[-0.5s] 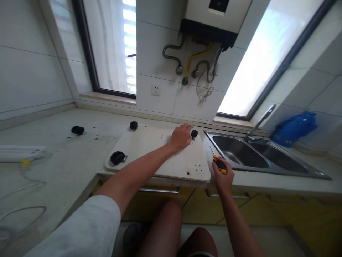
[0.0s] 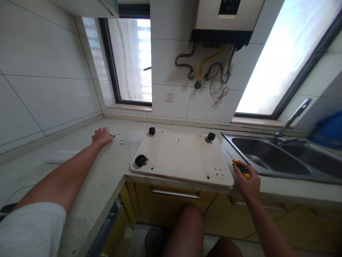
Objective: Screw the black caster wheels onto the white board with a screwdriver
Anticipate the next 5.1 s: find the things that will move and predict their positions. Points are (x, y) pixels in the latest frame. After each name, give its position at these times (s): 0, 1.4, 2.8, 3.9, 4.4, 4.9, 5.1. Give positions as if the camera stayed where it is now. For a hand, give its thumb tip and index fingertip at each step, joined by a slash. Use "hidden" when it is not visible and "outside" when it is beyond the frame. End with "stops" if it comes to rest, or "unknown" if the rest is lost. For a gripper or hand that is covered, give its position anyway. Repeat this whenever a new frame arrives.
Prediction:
left hand: (124, 132)/(117, 129) (221, 171)/(223, 165) (224, 175)/(219, 165) (226, 179)/(223, 165) (230, 182)/(224, 165) (139, 120)/(135, 121) (127, 140)/(118, 143)
right hand: (234, 165)/(236, 162) (232, 158)/(233, 157) (231, 158)/(233, 157) (231, 158)/(233, 157) (231, 158)/(233, 157) (234, 158)/(235, 159) (235, 161)/(235, 159)

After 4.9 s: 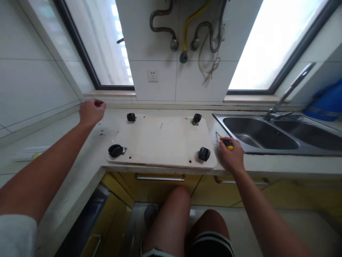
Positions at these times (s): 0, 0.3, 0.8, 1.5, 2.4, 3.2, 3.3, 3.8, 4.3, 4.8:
yellow and black screwdriver: (226, 142) (225, 142) (226, 143) outside outside (266, 191) (262, 186) (255, 182) (253, 170) (229, 139)
small dark screw: hidden hidden hidden (197, 178) (199, 178) (217, 156) (216, 155) (212, 155) (214, 154) (211, 157)
left hand: (110, 105)/(107, 107) (104, 130)/(93, 133) (110, 125)/(105, 129) (196, 184)/(191, 174) (208, 193)/(214, 171) (204, 158)/(202, 146) stops
right hand: (220, 139)/(221, 139) (220, 142)/(221, 139) (221, 137)/(224, 139) outside outside (263, 194)/(278, 189) (260, 188)/(274, 186) (252, 180)/(264, 181) (242, 167)/(257, 165) (222, 135)/(231, 128)

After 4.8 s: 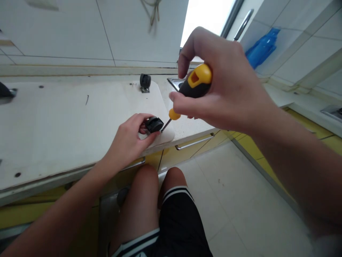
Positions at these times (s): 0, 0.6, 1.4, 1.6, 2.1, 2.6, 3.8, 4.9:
yellow and black screwdriver: (183, 100) (178, 96) (176, 106) (175, 106) (172, 108) (170, 113) (176, 112) (176, 110)
small dark screw: (161, 132) (161, 138) (160, 141) (160, 141) hidden hidden hidden hidden
right hand: (173, 94)/(183, 79) (170, 93)/(168, 80) (168, 94)/(185, 79) (167, 100)/(176, 85) (162, 109)/(162, 87) (160, 123)/(157, 95) (170, 110)/(174, 94) (170, 115)/(173, 96)

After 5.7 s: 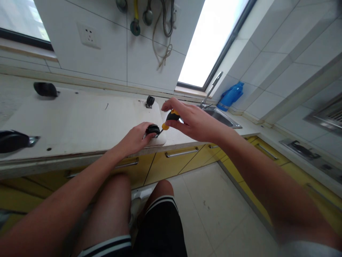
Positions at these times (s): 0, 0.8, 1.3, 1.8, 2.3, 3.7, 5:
yellow and black screwdriver: (169, 122) (171, 119) (170, 116) (175, 119) (169, 117) (171, 117) (160, 196)
small dark screw: hidden (152, 130) (150, 130) (152, 132) (153, 132) (155, 137) hidden
right hand: (163, 124)/(162, 114) (171, 114)/(173, 106) (171, 121)/(162, 103) (175, 110)/(181, 109) (168, 115)/(168, 105) (167, 113)/(172, 107) (172, 179)/(168, 185)

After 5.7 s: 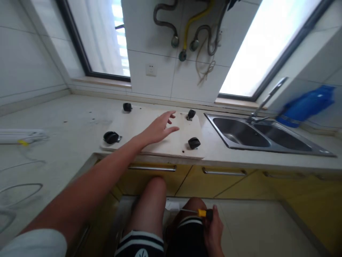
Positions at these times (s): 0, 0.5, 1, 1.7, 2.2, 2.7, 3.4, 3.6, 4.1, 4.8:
yellow and black screwdriver: (201, 213) (200, 211) (200, 211) (244, 232) outside outside (244, 212) (250, 199) (247, 171) (253, 175)
small dark screw: hidden hidden hidden (214, 177) (242, 218) (234, 211) (207, 170) (205, 160) (197, 157) (199, 159)
right hand: (214, 203)/(208, 211) (211, 202)/(211, 203) (211, 202)/(209, 212) (275, 256)/(255, 232) outside outside (268, 229)/(264, 223) (272, 214)/(274, 212) (264, 174)/(275, 170) (272, 177)/(280, 175)

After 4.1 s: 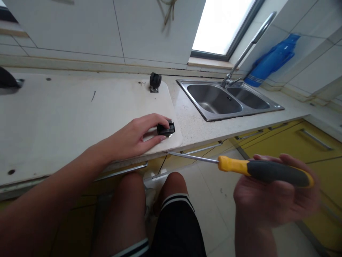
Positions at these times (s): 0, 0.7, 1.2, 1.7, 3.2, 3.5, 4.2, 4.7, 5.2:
yellow and black screwdriver: (243, 166) (251, 170) (235, 150) (226, 144) (182, 117) (178, 119) (171, 118) (178, 121) (177, 125)
small dark screw: (169, 153) (172, 153) (165, 140) (162, 140) hidden hidden hidden hidden hidden
left hand: (166, 138)/(169, 131) (162, 138)/(166, 119) (161, 137)/(163, 123) (159, 134)/(163, 121) (157, 129)/(168, 120) stops
right hand: (278, 175)/(288, 161) (288, 179)/(295, 167) (251, 157)/(281, 136) (235, 150)/(261, 119) (167, 117)/(184, 95) (163, 125)/(178, 101) (164, 119)/(178, 92) (161, 122)/(178, 95) (169, 122)/(178, 104)

